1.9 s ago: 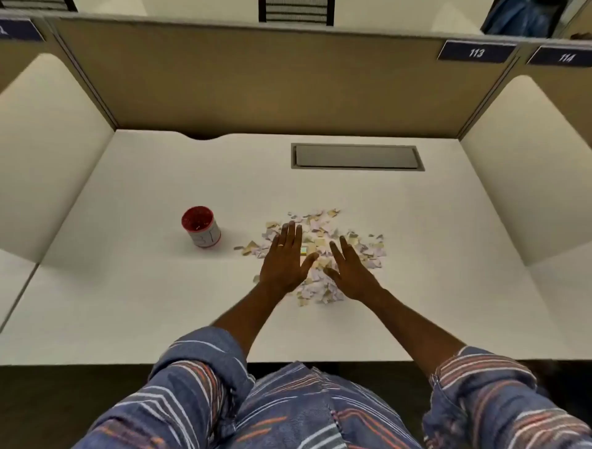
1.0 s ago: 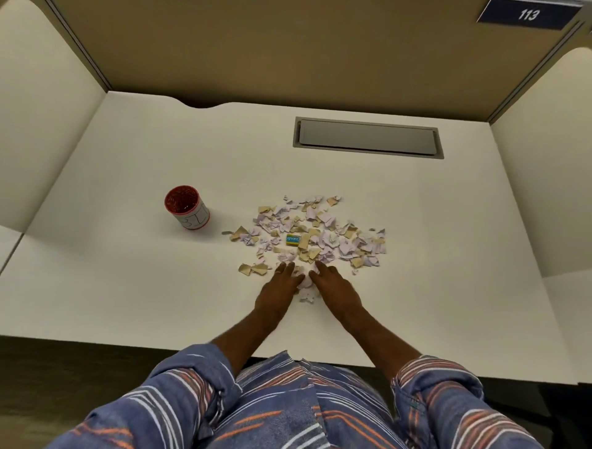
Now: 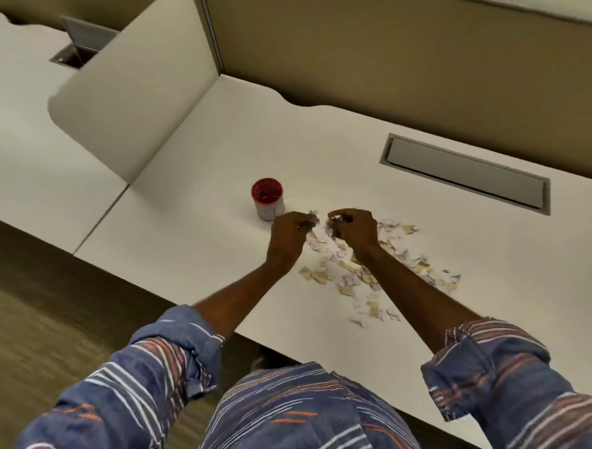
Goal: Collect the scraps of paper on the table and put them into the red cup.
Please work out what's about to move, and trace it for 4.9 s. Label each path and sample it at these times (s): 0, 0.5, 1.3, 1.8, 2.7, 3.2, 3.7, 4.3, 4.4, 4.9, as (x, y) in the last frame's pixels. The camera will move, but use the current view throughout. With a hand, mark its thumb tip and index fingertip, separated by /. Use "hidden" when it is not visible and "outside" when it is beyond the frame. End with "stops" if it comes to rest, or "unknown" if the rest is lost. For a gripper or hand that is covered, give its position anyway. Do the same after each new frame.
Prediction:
bunch of paper scraps: (314, 219) (255, 180) (258, 177) hidden hidden hidden hidden hidden hidden hidden
bunch of paper scraps: (333, 223) (264, 179) (262, 171) hidden hidden hidden hidden hidden hidden hidden
bunch of paper scraps: hidden hidden hidden hidden hidden (346, 261) (353, 268) (333, 217) (316, 201) (263, 180)
bunch of paper scraps: hidden hidden hidden hidden hidden (399, 279) (387, 283) (374, 221) (354, 208) (269, 179)
left hand: (308, 225)/(314, 220) (256, 182)/(257, 181) (263, 189)/(261, 191) (268, 185)/(262, 173) (329, 255)/(332, 223) (352, 277)/(353, 249) (352, 271)/(353, 265) (332, 214)/(332, 210) (317, 199)/(316, 196) (261, 184)/(265, 184)
right hand: (332, 226)/(331, 219) (267, 179)/(266, 175) (262, 178)/(269, 184) (266, 184)/(272, 183) (378, 255)/(382, 246) (393, 290)/(418, 265) (391, 292)/(391, 274) (374, 227)/(378, 221) (353, 213)/(356, 208) (265, 181)/(272, 183)

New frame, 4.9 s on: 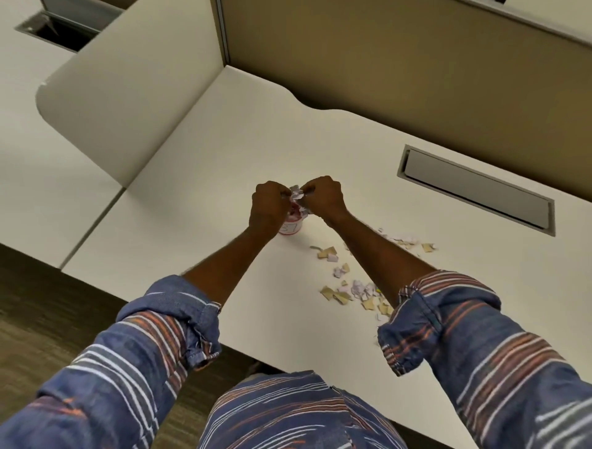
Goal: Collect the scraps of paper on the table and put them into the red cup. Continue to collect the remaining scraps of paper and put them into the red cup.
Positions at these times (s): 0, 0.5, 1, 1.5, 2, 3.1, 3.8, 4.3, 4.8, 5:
small paper scrap: hidden hidden hidden (282, 189) (283, 194) (294, 197) hidden hidden hidden hidden
bunch of paper scraps: hidden hidden (324, 250) (324, 250) (324, 250) (323, 274) (292, 205) hidden hidden hidden
bunch of paper scraps: hidden hidden hidden hidden hidden hidden (339, 292) (339, 292) (366, 293) (373, 295)
left hand: (289, 200)/(292, 199) (287, 204)/(283, 203) (289, 208)/(282, 205) (255, 179)/(268, 172) (275, 198)/(290, 182) (295, 198)/(299, 190) (283, 197)/(286, 189) (327, 271)/(321, 243) (353, 295)/(360, 271) (354, 293)/(370, 273)
right hand: (295, 198)/(301, 199) (287, 191)/(294, 194) (290, 200)/(292, 201) (320, 213)/(315, 212) (312, 260)/(295, 243) (338, 289)/(326, 273) (299, 200)/(290, 198) (385, 258)/(388, 252) (376, 304)/(389, 276) (380, 306)/(380, 278)

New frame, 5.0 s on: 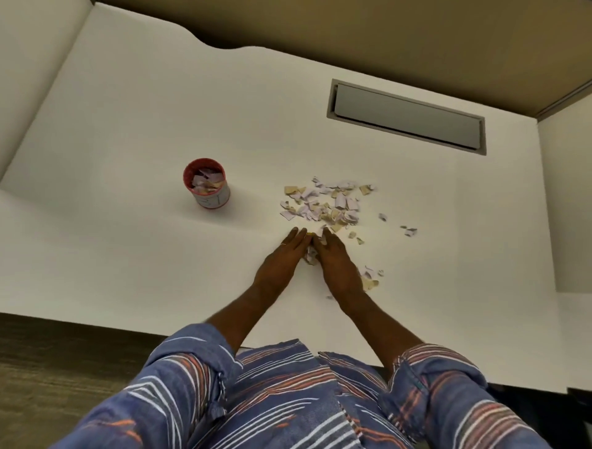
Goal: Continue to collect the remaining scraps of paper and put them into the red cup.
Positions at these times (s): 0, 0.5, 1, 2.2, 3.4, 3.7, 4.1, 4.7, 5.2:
bunch of paper scraps: (309, 252) (314, 245) (292, 223) (165, 159) (196, 175) (199, 178) (204, 179) hidden hidden
bunch of paper scraps: (320, 241) (323, 248) (329, 218) (187, 174) hidden hidden hidden hidden hidden
left hand: (294, 252)/(307, 228) (306, 244)/(310, 235) (295, 220)/(293, 213) (174, 149)/(172, 148) (203, 170)/(205, 163) (191, 177)/(210, 161) (210, 178)/(213, 171) (207, 187)/(210, 179) (228, 157)/(239, 153)
right hand: (322, 260)/(318, 231) (330, 247)/(322, 235) (341, 215)/(334, 211) (188, 180)/(202, 179) (301, 191)/(297, 192) (307, 198)/(301, 198) (319, 206)/(315, 207) (333, 215)/(328, 214) (348, 215)/(375, 194)

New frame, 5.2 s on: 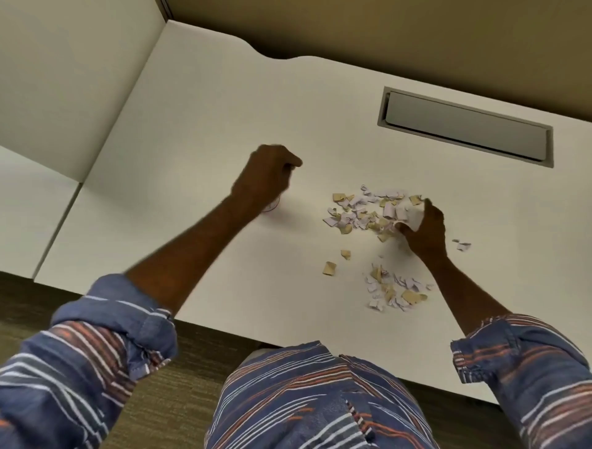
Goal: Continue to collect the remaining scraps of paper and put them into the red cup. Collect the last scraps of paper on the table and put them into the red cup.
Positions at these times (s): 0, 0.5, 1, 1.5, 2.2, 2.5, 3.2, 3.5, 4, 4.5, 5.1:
bunch of paper scraps: (344, 215) (352, 209) (356, 213) (346, 205) (245, 183) (249, 182) (266, 181) (267, 180) hidden hidden hidden
bunch of paper scraps: (387, 215) (372, 212) (370, 226) (372, 218) (256, 174) (254, 176) (265, 177) hidden hidden hidden hidden
left hand: (287, 165)/(297, 161) (351, 235)/(359, 198) (357, 218)/(357, 214) (348, 209)/(348, 207) (244, 185)/(245, 182) (243, 186)/(247, 183) (269, 182)/(258, 186) (262, 181)/(257, 171) (268, 193)/(268, 186) (265, 180)/(264, 176) (263, 186)/(264, 181)
right hand: (397, 226)/(427, 205) (370, 224)/(378, 193) (383, 246)/(373, 224) (384, 215)/(376, 213) (267, 173)/(260, 169) (247, 184)/(252, 176) (267, 172)/(268, 162) (264, 168)/(266, 159) (309, 188)/(302, 184) (294, 239)/(285, 220) (379, 250)/(381, 239)

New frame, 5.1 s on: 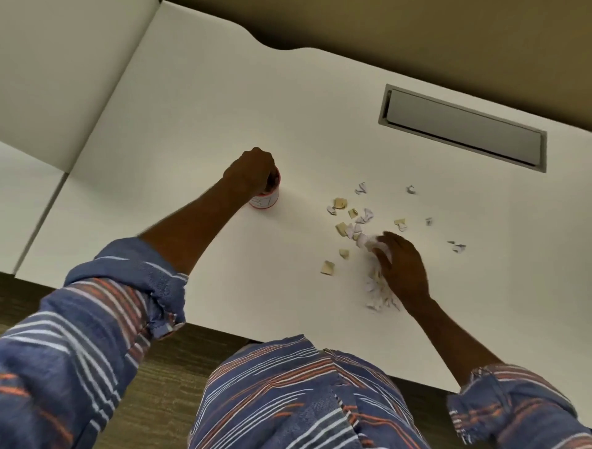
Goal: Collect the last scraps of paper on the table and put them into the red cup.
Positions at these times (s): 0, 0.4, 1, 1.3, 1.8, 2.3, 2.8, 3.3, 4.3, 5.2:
bunch of paper scraps: hidden (361, 234) (366, 244) (366, 231) (363, 237) (361, 226) (321, 187) (238, 172) (255, 176) hidden
bunch of paper scraps: hidden (386, 288) (386, 254) (372, 245) (371, 256) (389, 233) (346, 188) (258, 175) hidden hidden
left hand: (263, 183)/(264, 177) (326, 230)/(326, 223) (352, 261)/(359, 231) (354, 260)/(365, 203) (348, 237)/(358, 233) (348, 228)/(347, 225) (314, 187)/(312, 181) (237, 173)/(233, 170) (252, 164)/(254, 153) (264, 184)/(262, 181)
right hand: (377, 251)/(379, 239) (387, 311)/(410, 292) (379, 268)/(402, 237) (384, 266)/(373, 235) (387, 267)/(376, 253) (392, 235)/(392, 230) (345, 191)/(345, 187) (255, 181)/(255, 174) (274, 173)/(274, 177) (375, 227)/(377, 224)

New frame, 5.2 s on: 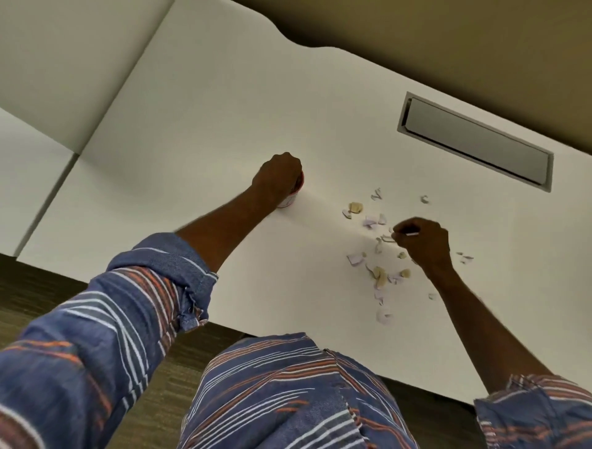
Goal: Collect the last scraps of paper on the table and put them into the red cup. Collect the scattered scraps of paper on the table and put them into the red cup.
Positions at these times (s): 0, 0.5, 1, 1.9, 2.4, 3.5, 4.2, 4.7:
bunch of paper scraps: hidden hidden hidden (371, 208) (387, 243) (363, 244) (360, 209) (279, 175)
bunch of paper scraps: hidden hidden hidden (464, 249) (464, 249) (436, 300) (451, 260) (323, 185)
left hand: (286, 183)/(284, 180) (317, 174)/(324, 172) (372, 277)/(367, 242) (367, 219)/(363, 187) (387, 232)/(390, 202) (370, 245)/(354, 241) (358, 215)/(359, 210) (280, 180)/(273, 176)
right hand: (393, 235)/(395, 232) (365, 316)/(386, 301) (451, 266)/(469, 260) (401, 215)/(415, 195) (425, 297)/(457, 276) (412, 303)/(389, 281) (410, 240)/(402, 237) (307, 168)/(301, 165)

